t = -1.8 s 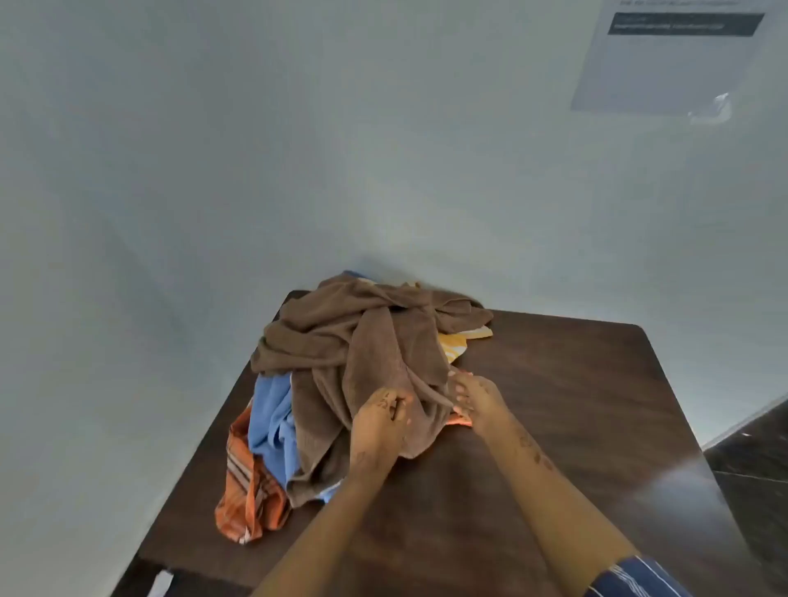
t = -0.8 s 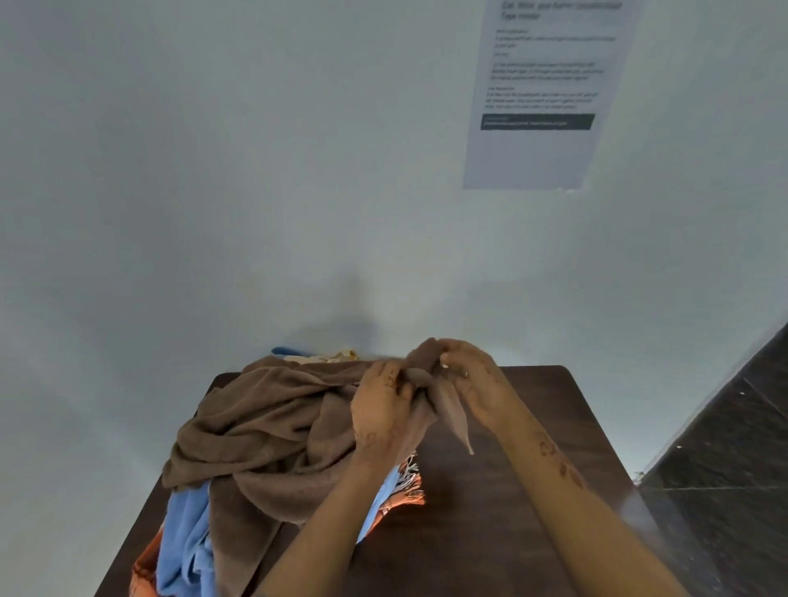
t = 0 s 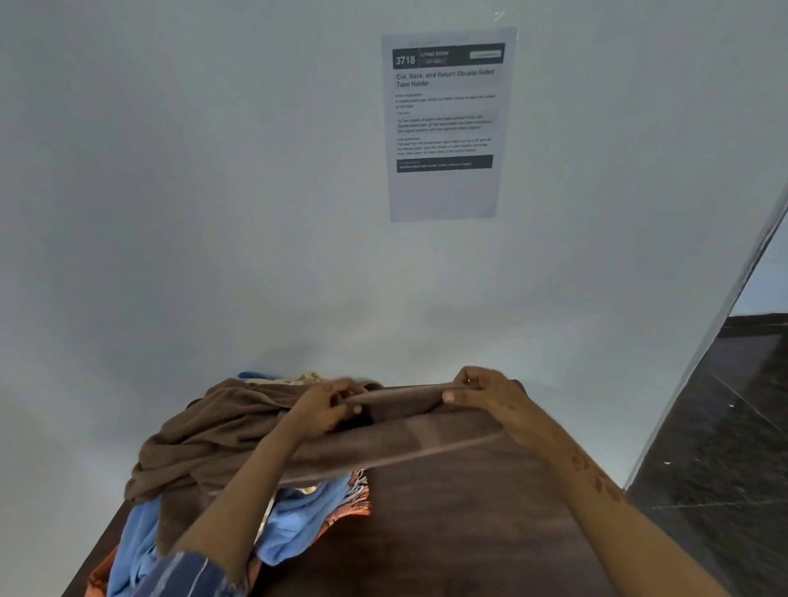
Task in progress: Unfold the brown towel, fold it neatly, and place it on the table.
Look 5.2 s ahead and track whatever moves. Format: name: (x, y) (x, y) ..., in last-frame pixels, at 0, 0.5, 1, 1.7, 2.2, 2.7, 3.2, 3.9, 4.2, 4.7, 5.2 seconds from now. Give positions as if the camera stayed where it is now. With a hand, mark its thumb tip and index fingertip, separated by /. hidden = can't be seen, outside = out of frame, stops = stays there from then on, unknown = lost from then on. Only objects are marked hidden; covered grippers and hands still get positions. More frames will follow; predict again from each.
brown towel: (302, 441) (286, 448) (282, 457) (297, 452) (277, 428) (271, 386) (275, 366) (249, 443) (237, 421) (235, 454) (234, 438)
left hand: (358, 405)/(366, 399) (390, 390)/(372, 372) (398, 412)/(409, 403) (269, 477)/(281, 481) (268, 409)/(269, 406) (282, 394)/(253, 369) (277, 376)/(257, 369) (259, 414)/(246, 401) (168, 447)/(149, 436) (202, 385)/(204, 386) (128, 456)/(136, 446)
right hand: (440, 395)/(454, 401) (485, 336)/(479, 329) (460, 430)/(478, 373) (438, 393)/(420, 398) (300, 378)/(306, 382) (293, 284)/(297, 296) (295, 261)/(306, 273) (261, 386)/(276, 384) (238, 330)/(257, 342) (242, 400)/(247, 334) (254, 334)/(259, 338)

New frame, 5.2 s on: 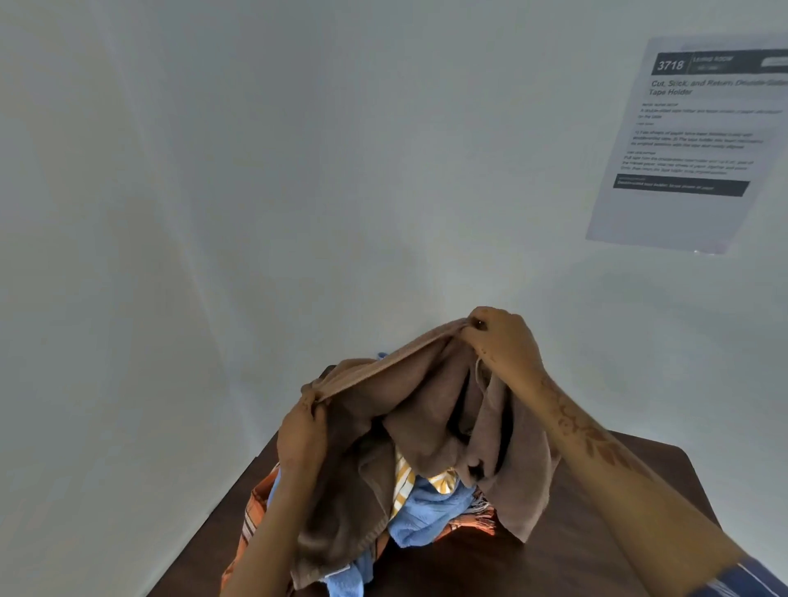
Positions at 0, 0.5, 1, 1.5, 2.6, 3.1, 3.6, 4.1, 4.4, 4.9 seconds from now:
brown towel: (412, 418) (406, 423) (407, 424) (431, 434) (449, 435) (452, 422) (528, 423) (627, 411) (650, 391) (640, 437)
left hand: (317, 404)/(320, 397) (377, 406)/(374, 386) (368, 405)/(362, 413) (401, 527)/(395, 526) (452, 498)/(469, 493) (485, 497)/(482, 477) (605, 368)/(603, 369) (618, 335)/(630, 334) (645, 274)/(639, 275) (634, 327)/(624, 331)
right hand: (458, 327)/(461, 332) (401, 347)/(410, 354) (446, 406)/(451, 365) (455, 496)/(443, 499) (454, 529)/(470, 483) (486, 505)/(484, 494) (652, 348)/(600, 341) outside/(749, 223) outside (782, 325)/(782, 329)

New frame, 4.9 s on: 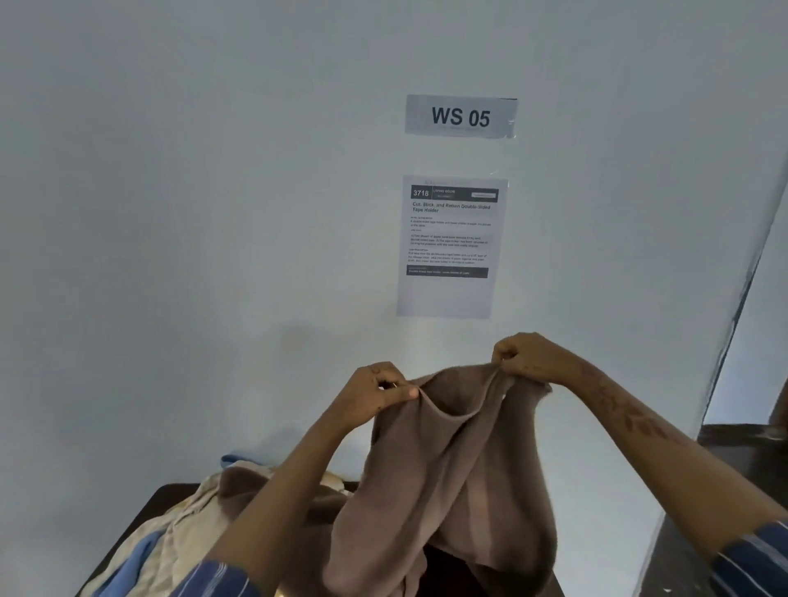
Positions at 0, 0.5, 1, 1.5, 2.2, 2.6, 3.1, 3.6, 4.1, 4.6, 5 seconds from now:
brown towel: (431, 486) (415, 515) (406, 529) (406, 533) (412, 539) (400, 538) (405, 534) (403, 544) (427, 531) (449, 559) (452, 535)
left hand: (414, 390)/(411, 394) (382, 416)/(376, 416) (375, 428)/(361, 425) (364, 476)/(375, 470) (366, 495)/(369, 495) (339, 453)/(340, 451) (373, 438)/(373, 455) (412, 493)/(401, 494) (425, 461)/(407, 460) (470, 499)/(459, 493) (448, 482)/(445, 481)
right hand: (503, 371)/(501, 375) (509, 414)/(489, 407) (492, 418)/(467, 420) (497, 405)/(467, 410) (508, 415)/(488, 414) (514, 446)/(485, 439) (433, 430)/(445, 404) (439, 454)/(446, 447) (484, 442)/(493, 435) (499, 459)/(496, 452) (527, 439)/(524, 432)

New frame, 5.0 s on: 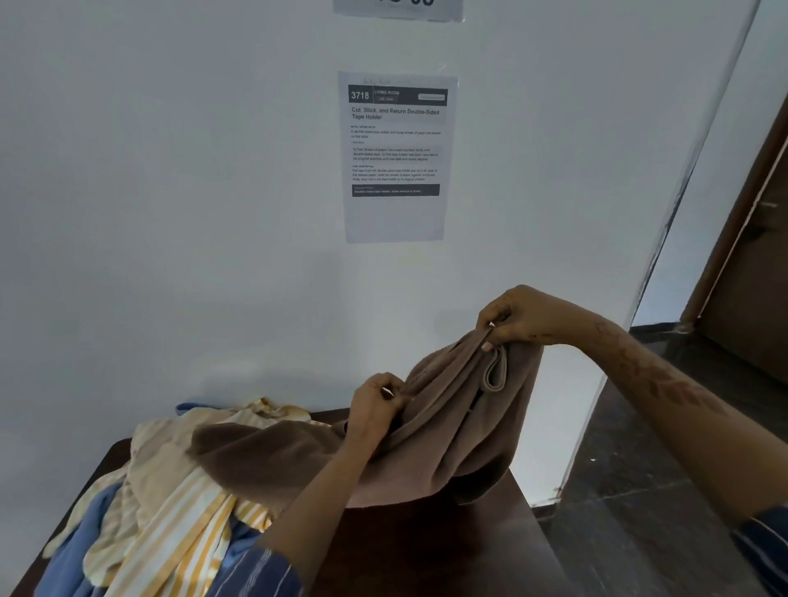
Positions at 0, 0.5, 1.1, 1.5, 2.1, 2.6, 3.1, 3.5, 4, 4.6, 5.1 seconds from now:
brown towel: (412, 443) (425, 454) (426, 458) (425, 466) (424, 463) (417, 475) (393, 500) (390, 469) (412, 477) (414, 475) (399, 494)
left hand: (408, 398)/(405, 397) (428, 414)/(441, 414) (410, 409)/(412, 417) (396, 445)/(400, 425) (398, 432)/(398, 431) (370, 428)/(366, 426) (406, 407)/(399, 407) (388, 421)/(391, 407) (402, 412)/(404, 412) (410, 451)/(401, 455) (345, 488)/(344, 467)
right hand: (480, 348)/(477, 342) (482, 350)/(477, 344) (504, 355)/(503, 348) (498, 354)/(498, 348) (515, 351)/(516, 356) (531, 382)/(526, 385) (413, 424)/(426, 417) (431, 352)/(409, 355) (443, 340)/(428, 343) (436, 358)/(421, 363) (423, 400)/(424, 398)

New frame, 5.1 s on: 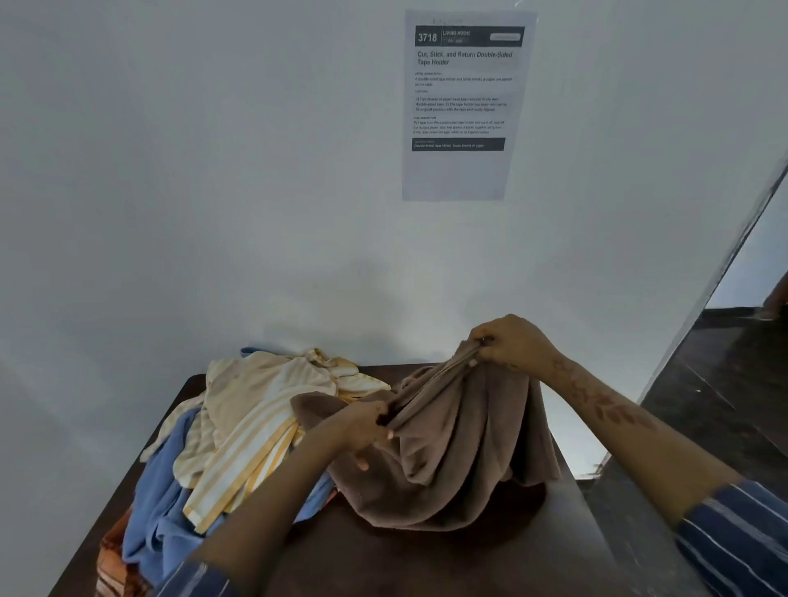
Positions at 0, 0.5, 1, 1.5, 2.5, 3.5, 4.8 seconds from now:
brown towel: (443, 443) (435, 448) (424, 445) (405, 412) (402, 422) (424, 351) (357, 235)
left hand: (392, 432)/(391, 414) (323, 403)/(320, 373) (329, 391)/(337, 387) (313, 360)/(311, 364) (365, 457)/(379, 458) (392, 349)/(384, 352) (194, 32)/(203, 52)
right hand: (472, 358)/(473, 356) (452, 383)/(462, 376) (448, 407)/(463, 403) (423, 322)/(440, 299) (382, 454)/(375, 444) (504, 189)/(476, 177) (405, 11)/(403, 27)

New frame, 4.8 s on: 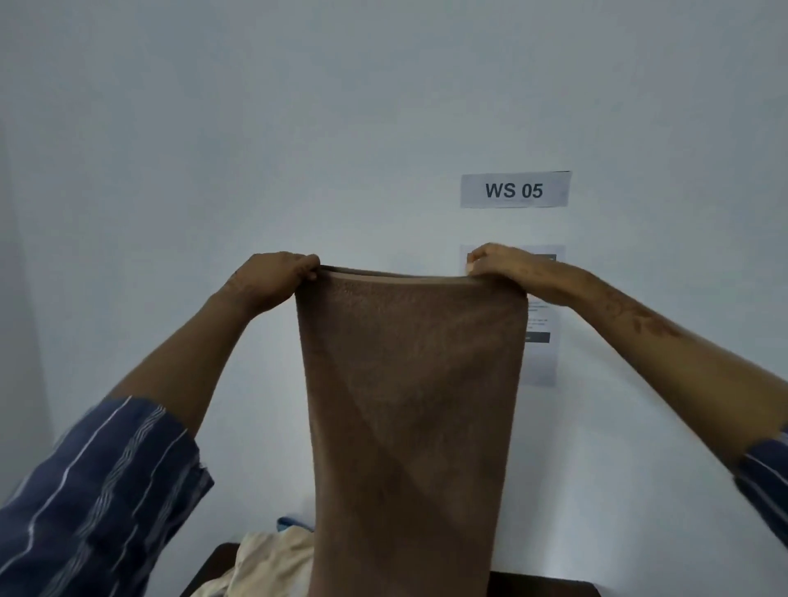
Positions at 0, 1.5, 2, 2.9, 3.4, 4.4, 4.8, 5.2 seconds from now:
brown towel: (410, 431) (362, 422) (370, 401) (376, 415) (347, 405) (381, 390) (406, 402) (431, 426)
left hand: (309, 276)/(311, 284) (245, 236)/(259, 239) (257, 212)/(267, 197) (347, 241)/(340, 260) (305, 249)/(310, 243) (328, 230)/(329, 224) (355, 236)/(351, 222) (398, 311)/(369, 286)
right hand: (458, 273)/(457, 276) (434, 296)/(407, 290) (375, 268)/(393, 271) (365, 256)/(360, 251) (377, 243)/(391, 254) (414, 240)/(401, 234) (394, 228)/(401, 234) (399, 278)/(408, 267)

